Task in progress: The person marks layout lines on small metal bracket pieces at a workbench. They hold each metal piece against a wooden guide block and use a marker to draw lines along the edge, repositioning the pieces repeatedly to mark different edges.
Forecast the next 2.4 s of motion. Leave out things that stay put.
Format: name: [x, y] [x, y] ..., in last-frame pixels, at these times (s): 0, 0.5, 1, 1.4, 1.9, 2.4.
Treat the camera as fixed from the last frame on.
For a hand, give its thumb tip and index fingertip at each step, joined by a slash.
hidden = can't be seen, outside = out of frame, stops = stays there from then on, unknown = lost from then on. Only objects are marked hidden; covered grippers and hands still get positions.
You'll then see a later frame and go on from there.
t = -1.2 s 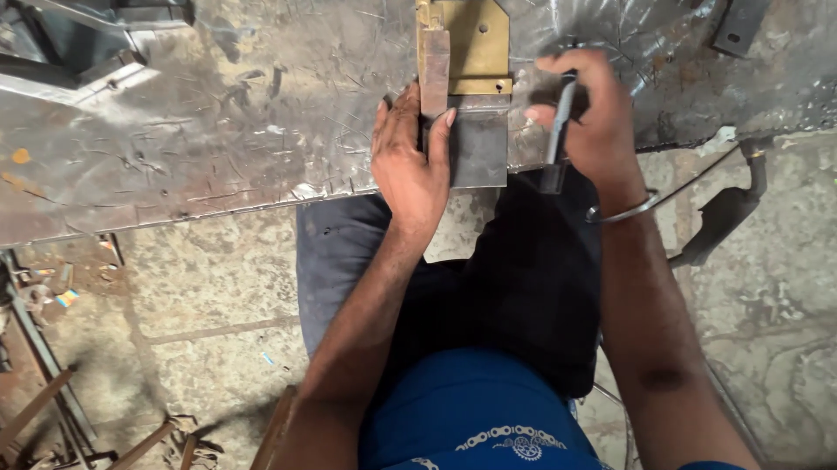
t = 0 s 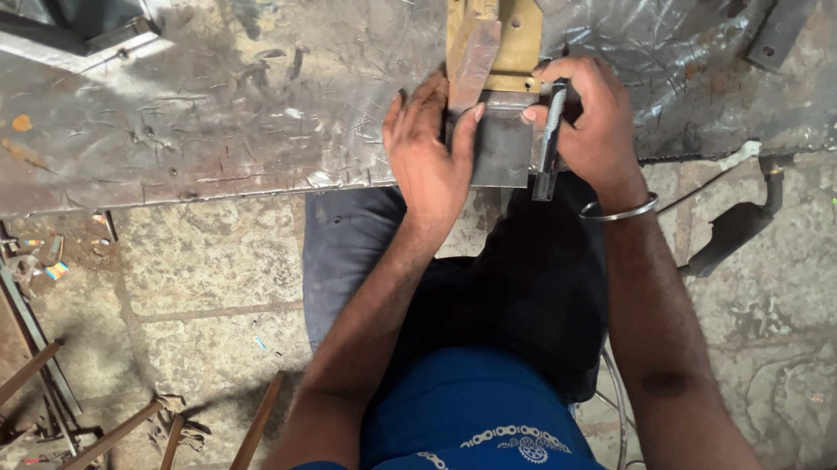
black and silver marker pen: [551, 138] [553, 138] [581, 124] [628, 87] [621, 96] [617, 97]
left hand: [477, 110]/[442, 80] [484, 114]/[422, 45] [478, 124]/[465, 42] [476, 126]/[459, 31] [476, 128]/[461, 36] [475, 131]/[459, 39]
right hand: [525, 112]/[547, 78] [527, 113]/[549, 79] [541, 97]/[557, 68] [551, 94]/[564, 86] [543, 101]/[555, 99] [541, 104]/[551, 100]

